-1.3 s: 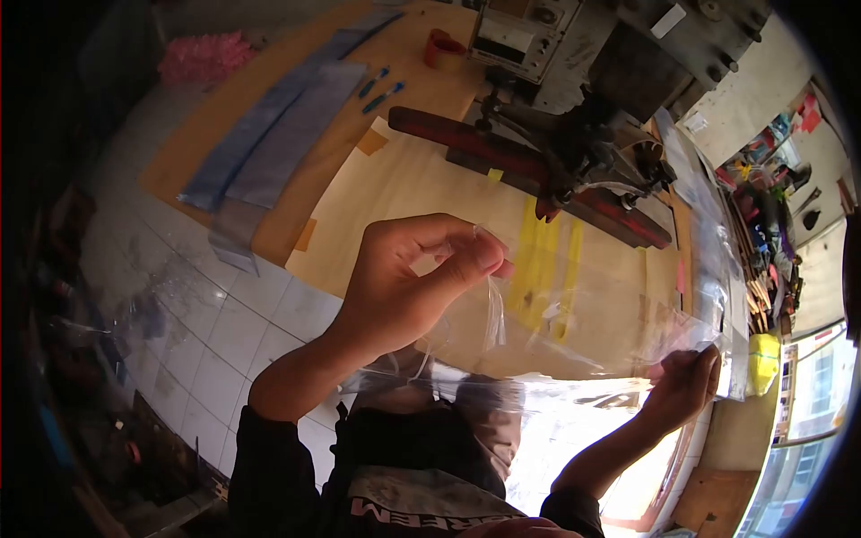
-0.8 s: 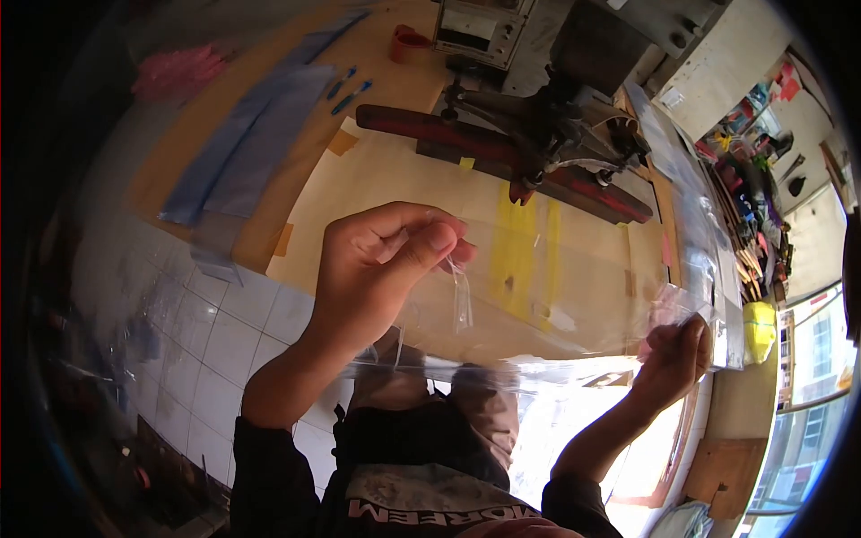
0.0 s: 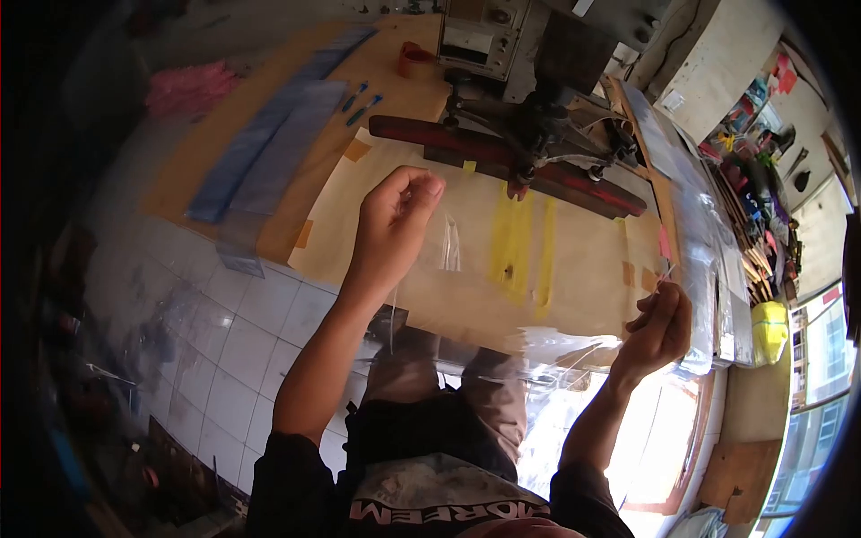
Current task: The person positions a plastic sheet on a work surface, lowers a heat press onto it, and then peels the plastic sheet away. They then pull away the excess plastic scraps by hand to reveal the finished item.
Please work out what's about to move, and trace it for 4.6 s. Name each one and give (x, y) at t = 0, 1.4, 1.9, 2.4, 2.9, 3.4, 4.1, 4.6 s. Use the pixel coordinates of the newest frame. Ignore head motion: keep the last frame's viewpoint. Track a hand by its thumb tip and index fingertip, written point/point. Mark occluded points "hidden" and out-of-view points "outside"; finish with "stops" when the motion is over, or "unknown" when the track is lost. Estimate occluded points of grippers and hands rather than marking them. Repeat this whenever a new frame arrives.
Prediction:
clear plastic sheet: (518, 289) (526, 280) (526, 274) (528, 270) (527, 264) (525, 265) (533, 260) (530, 258)
left hand: (439, 177)/(441, 186) (473, 178)/(461, 183) (479, 185)/(466, 175) (476, 179)/(463, 169) (480, 174)/(464, 179) (479, 171)/(467, 173) (485, 174)/(478, 165) (474, 185)/(479, 173)
right hand: (675, 290)/(660, 281) (613, 225)/(605, 231) (611, 223)/(612, 221) (609, 225)/(605, 221) (609, 226)/(604, 219) stops

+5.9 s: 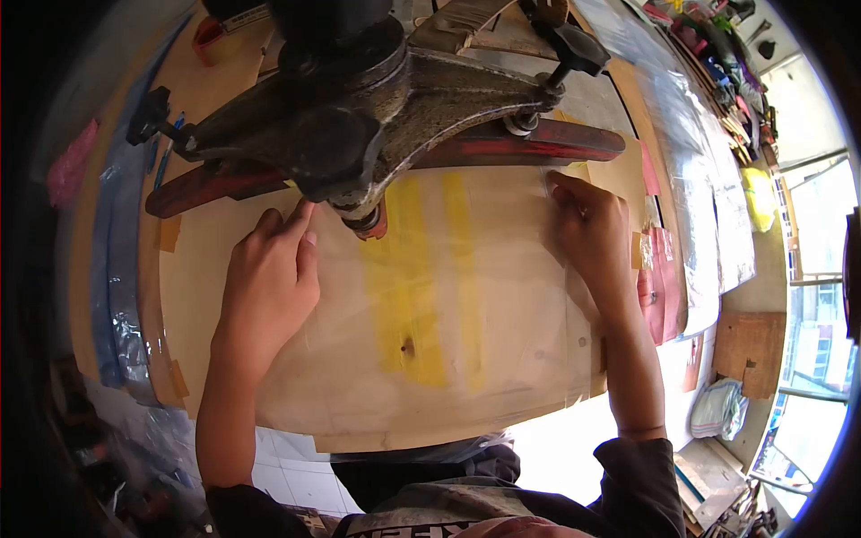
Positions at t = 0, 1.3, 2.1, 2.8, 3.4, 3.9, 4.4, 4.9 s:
clear plastic sheet: (437, 303) (436, 297) (436, 298) (419, 314) (418, 316) (421, 328) (418, 350) (413, 360)
left hand: (305, 235)/(310, 200) (307, 237)/(314, 208) (307, 235)/(313, 204) (298, 247)/(298, 200) (290, 245)/(295, 201) (275, 270)/(271, 218) (188, 346)/(198, 336) (184, 348)/(194, 337)
right hand: (566, 190)/(556, 178) (561, 193)/(550, 170) (569, 192)/(557, 172) (568, 191)/(551, 168) (568, 194)/(551, 170) (575, 206)/(564, 187) (664, 311)/(648, 323) (666, 323)/(648, 333)

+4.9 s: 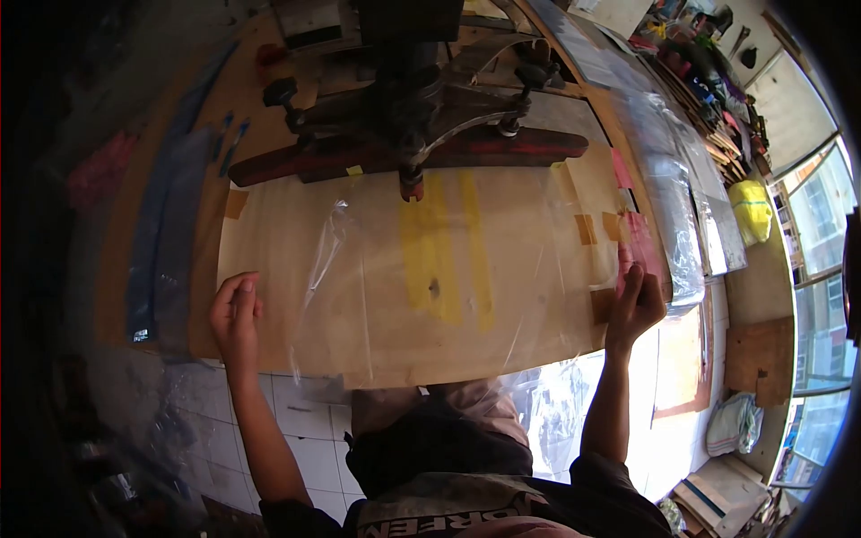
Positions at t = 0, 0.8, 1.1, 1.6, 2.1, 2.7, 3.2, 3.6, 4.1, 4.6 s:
clear plastic sheet: (444, 276) (443, 276) (444, 289) (449, 278) (462, 318) (470, 388) (718, 388) (742, 473) (666, 509) (716, 481)
left hand: (247, 278)/(256, 274) (254, 277)/(263, 274) (269, 258)/(274, 252) (364, 187)/(352, 209) (352, 242)/(337, 250) (303, 343)/(295, 349) outside/(638, 513) (708, 426)/(762, 418) (742, 471)/(757, 508) unknown
right hand: (639, 264)/(628, 278) (639, 263)/(628, 275) (601, 241)/(600, 245) (542, 187)/(556, 177) (578, 212)/(573, 222) (675, 309)/(653, 320) (801, 245)/(792, 219) (819, 375)/(825, 360) (728, 409)/(743, 347) unknown

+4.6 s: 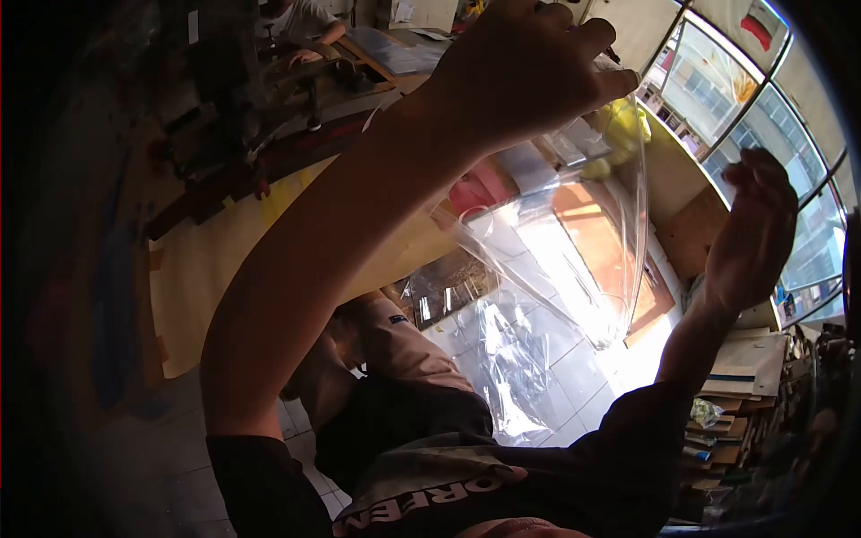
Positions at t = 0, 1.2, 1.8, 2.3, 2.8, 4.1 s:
clear plastic sheet: (565, 222) (478, 160) (348, 295) (290, 271) (273, 263) (300, 243)
left hand: (588, 64)/(617, 58) (350, 48)/outside (235, 202)/(240, 194) (178, 228)/(211, 228) (202, 231)/(208, 223) (186, 230)/(189, 227)
right hand: (782, 211)/(764, 153) (654, 209)/(649, 185) (509, 214)/(513, 221) (388, 187)/(386, 190) (396, 223)/(384, 199) (393, 146)/(400, 139)

